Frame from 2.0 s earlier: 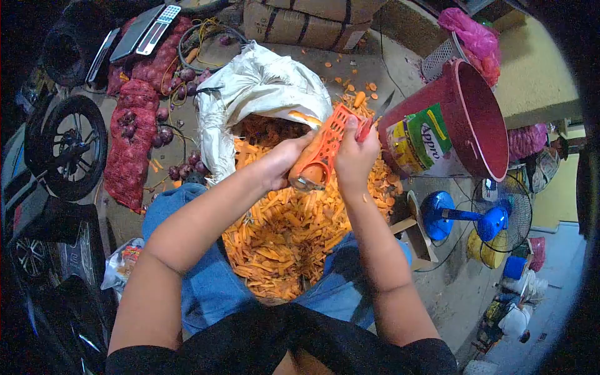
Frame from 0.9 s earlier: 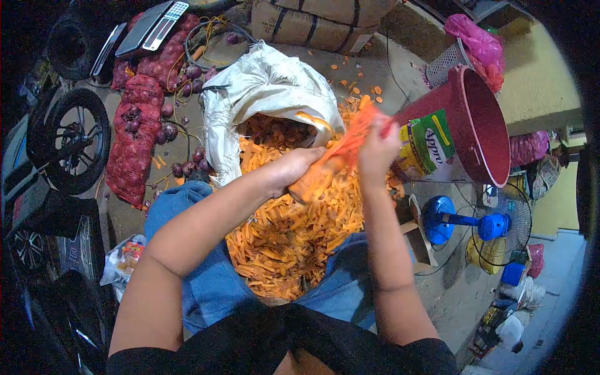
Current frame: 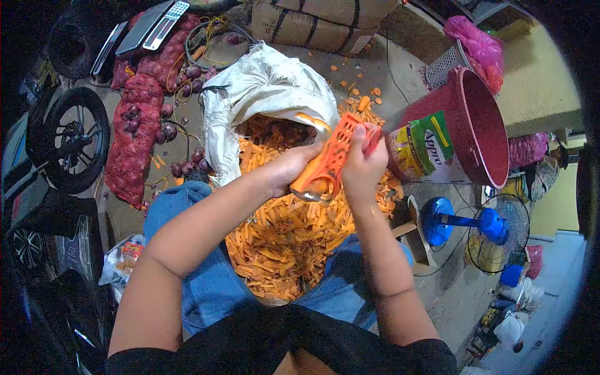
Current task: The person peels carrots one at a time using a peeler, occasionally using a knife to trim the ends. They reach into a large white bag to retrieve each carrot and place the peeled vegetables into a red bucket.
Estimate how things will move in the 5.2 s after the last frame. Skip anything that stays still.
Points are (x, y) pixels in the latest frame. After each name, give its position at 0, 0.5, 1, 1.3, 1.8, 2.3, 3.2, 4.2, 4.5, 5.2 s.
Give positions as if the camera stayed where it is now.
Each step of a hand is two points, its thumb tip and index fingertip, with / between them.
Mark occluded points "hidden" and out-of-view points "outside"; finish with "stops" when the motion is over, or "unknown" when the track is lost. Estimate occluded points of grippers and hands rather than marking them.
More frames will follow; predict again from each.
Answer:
orange plastic peeler: (334, 155) (330, 155) (329, 154) (391, 129) (394, 128) (371, 152) (320, 191) (335, 167) (333, 173) (332, 157)
red-handled knife: (376, 139) (368, 138) (365, 138) (429, 125) (425, 127) (389, 126) hidden (342, 133) (336, 139) (341, 144)
thick carrot: (313, 173) (315, 180) (315, 179) (322, 171) (325, 178) (315, 141) (310, 142) (306, 121) (310, 126) (336, 192)
left hand: (322, 145)/(338, 159) (321, 143)/(336, 154) (318, 142)/(336, 152) (321, 153)/(333, 165) (327, 158)/(337, 166) (312, 163)/(310, 140) (328, 154)/(322, 136) (310, 140)/(300, 117) (312, 143)/(302, 122) (328, 208)/(343, 180)
right hand: (366, 124)/(362, 126) (356, 128)/(354, 131) (358, 126)/(354, 130) (413, 117)/(406, 118) (417, 119)/(410, 123) (381, 123)/(382, 126) (303, 158)/(300, 154) (337, 142)/(340, 138) (334, 146)/(340, 142) (331, 155)/(337, 151)

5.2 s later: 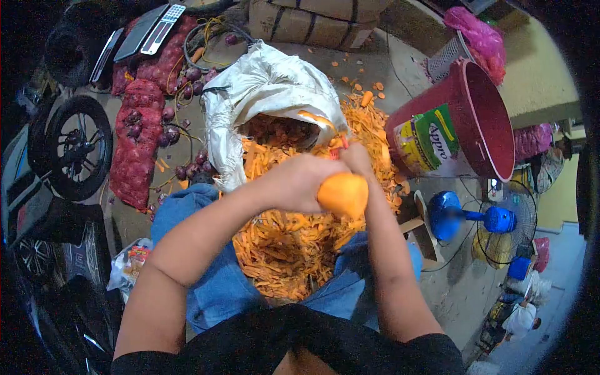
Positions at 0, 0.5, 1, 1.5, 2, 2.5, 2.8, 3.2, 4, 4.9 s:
orange plastic peeler: (336, 155) (395, 149) (488, 179) (478, 170) (428, 137) (412, 124) (408, 121) (405, 121) (412, 138) (362, 134)
red-handled knife: (344, 142) (425, 128) (503, 191) (495, 178) (457, 130) (438, 112) (434, 108) (432, 106) (449, 131) (396, 127)
thick carrot: (339, 192) (296, 152) (401, 142) hidden hidden hidden hidden hidden hidden hidden
long tapered carrot: hidden hidden hidden hidden hidden hidden hidden hidden (294, 129) (327, 187)
left hand: (332, 209)/(347, 180) (283, 161)/(285, 146) (402, 139)/(405, 135) (364, 107)/(370, 103) (292, 101)/(292, 97) (310, 84)/(310, 84) (300, 116)/(298, 114) (300, 131)/(297, 127) (296, 101)/(305, 112) (329, 159)/(346, 176)
right hand: (335, 153)/(341, 148) (409, 122)/(403, 127) (505, 173)/(499, 165) (489, 161)/(484, 154) (442, 120)/(436, 118) (423, 106)/(419, 107) (418, 103)/(415, 104) (417, 102)/(414, 104) (430, 122)/(426, 121) (383, 118)/(378, 125)

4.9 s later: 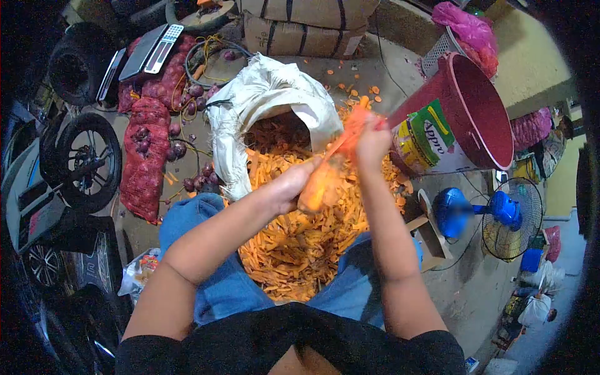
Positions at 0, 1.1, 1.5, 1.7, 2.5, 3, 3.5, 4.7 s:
orange plastic peeler: (352, 133) (395, 128) (361, 133) (394, 125) (378, 130) (392, 123) (388, 125) (350, 147)
red-handled knife: (382, 124) (423, 128) (392, 122) (426, 121) (410, 119) (419, 120) (416, 121) (389, 133)
long tapered carrot: (320, 184) (332, 189) (324, 190) (323, 184) (330, 184) (334, 192) (331, 181) (324, 165)
left hand: (319, 157)/(337, 173) (328, 169)/(338, 183) (325, 168)/(338, 183) (324, 164)/(337, 178) (327, 160)/(340, 178) (333, 172)/(340, 187) (329, 160)/(342, 175) (322, 151)/(338, 160)
right hand: (369, 116)/(366, 123) (410, 116)/(403, 120) (380, 115)/(378, 121) (412, 112)/(402, 118) (399, 113)/(393, 117) (412, 112)/(407, 118) (405, 114)/(400, 119) (369, 127)/(364, 129)

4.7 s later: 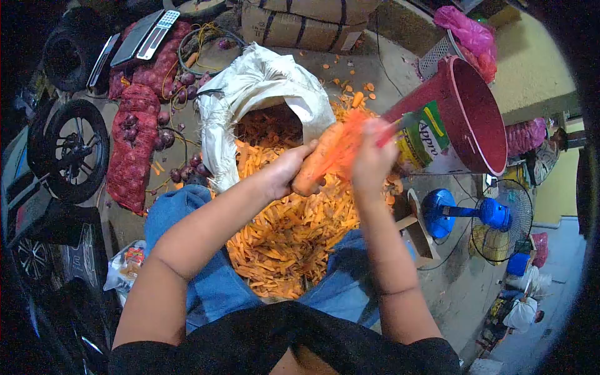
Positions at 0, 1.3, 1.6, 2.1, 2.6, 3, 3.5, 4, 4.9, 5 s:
orange plastic peeler: (348, 143) (395, 127) (322, 160) (321, 158) (320, 155) (362, 133) (377, 127) (352, 136) (316, 153) (330, 145)
red-handled knife: (389, 132) (427, 126) (362, 144) (361, 143) (360, 141) (408, 123) (420, 121) (391, 125) (359, 136) (370, 128)
long tapered carrot: (318, 161) (327, 177) (312, 189) (312, 188) (310, 183) (314, 160) (317, 165) (320, 176) (309, 181) (315, 176)
left hand: (317, 146)/(333, 157) (326, 158)/(337, 174) (323, 148)/(337, 162) (315, 141)/(333, 155) (314, 142)/(333, 152) (313, 146)/(329, 156) (316, 149)/(329, 158) (320, 149)/(336, 162) (313, 139)/(330, 151) (318, 142)/(335, 160)
right hand: (369, 125)/(363, 126) (417, 116)/(410, 119) (344, 134)/(343, 137) (345, 131)/(342, 133) (344, 128)/(340, 132) (385, 113)/(380, 112) (398, 111)/(390, 114) (376, 114)/(372, 119) (348, 120)/(343, 125) (356, 116)/(352, 120)

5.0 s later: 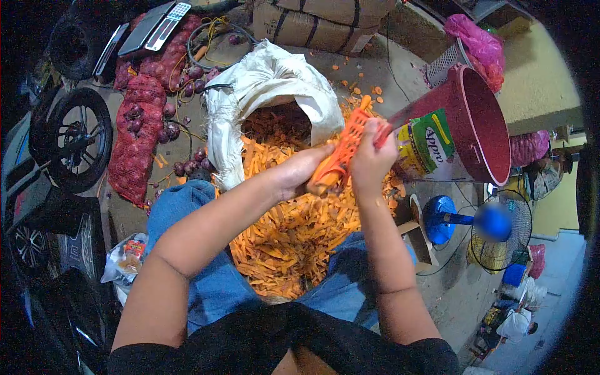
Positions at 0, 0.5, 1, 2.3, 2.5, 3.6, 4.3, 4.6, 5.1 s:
orange plastic peeler: (344, 148) (411, 131) (414, 132) (345, 185) (355, 194) (331, 170) (330, 179) (319, 205) (381, 157)
red-handled knife: (385, 133) (450, 135) (449, 136) (361, 154) (365, 150) (341, 143) (340, 152) (368, 144) (411, 133)
long tapered carrot: (326, 178) (340, 169) (340, 174) (322, 147) (334, 173) (313, 133) (319, 144) (325, 165) (307, 170)
left hand: (332, 144)/(347, 162) (333, 154)/(344, 169) (334, 156)/(345, 179) (322, 165)/(315, 146) (329, 185)/(332, 163) (313, 151)/(316, 128) (316, 167)/(327, 144) (325, 197)/(340, 169) (306, 140)/(326, 171)
right hand: (372, 121)/(367, 124) (430, 122)/(419, 122) (431, 122)/(422, 124) (352, 159)/(355, 159) (353, 159)/(348, 160) (338, 150)/(343, 146) (338, 152)/(339, 148) (304, 165)/(303, 164) (396, 129)/(390, 131)

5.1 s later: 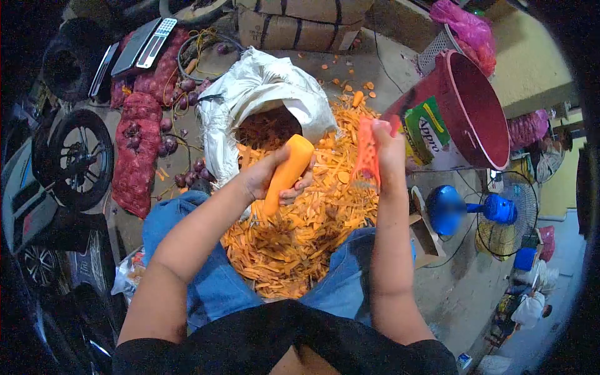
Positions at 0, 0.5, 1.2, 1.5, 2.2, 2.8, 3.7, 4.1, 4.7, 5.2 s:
orange plastic peeler: (367, 152) (347, 189) (363, 172) (407, 159) (458, 169) (428, 154) (356, 137) (358, 132) (357, 131) (364, 142)
red-handled knife: (395, 125) (338, 158) (375, 142) (435, 140) (488, 172) (459, 143) (374, 119) (373, 116) (372, 115) (389, 120)
long tapered carrot: (288, 172) (307, 171) (303, 180) (304, 185) (536, 125) hidden hidden hidden hidden hidden
left hand: (284, 144)/(308, 172) (308, 130)/(329, 162) (309, 142)/(325, 179) (311, 191)/(298, 184) (487, 90)/(495, 64) (245, 162)/(242, 164) (275, 123)/(270, 115) (280, 114)/(275, 107) (281, 98)/(276, 94) (277, 119)/(287, 128)
right hand: (379, 122)/(373, 125) (349, 165)/(354, 159) (370, 149)/(376, 150) (423, 135)/(419, 142) (476, 155)/(468, 153) (445, 133)/(439, 134) (360, 114)/(363, 122) (362, 111)/(363, 119) (359, 110)/(362, 118) (372, 118)/(368, 122)

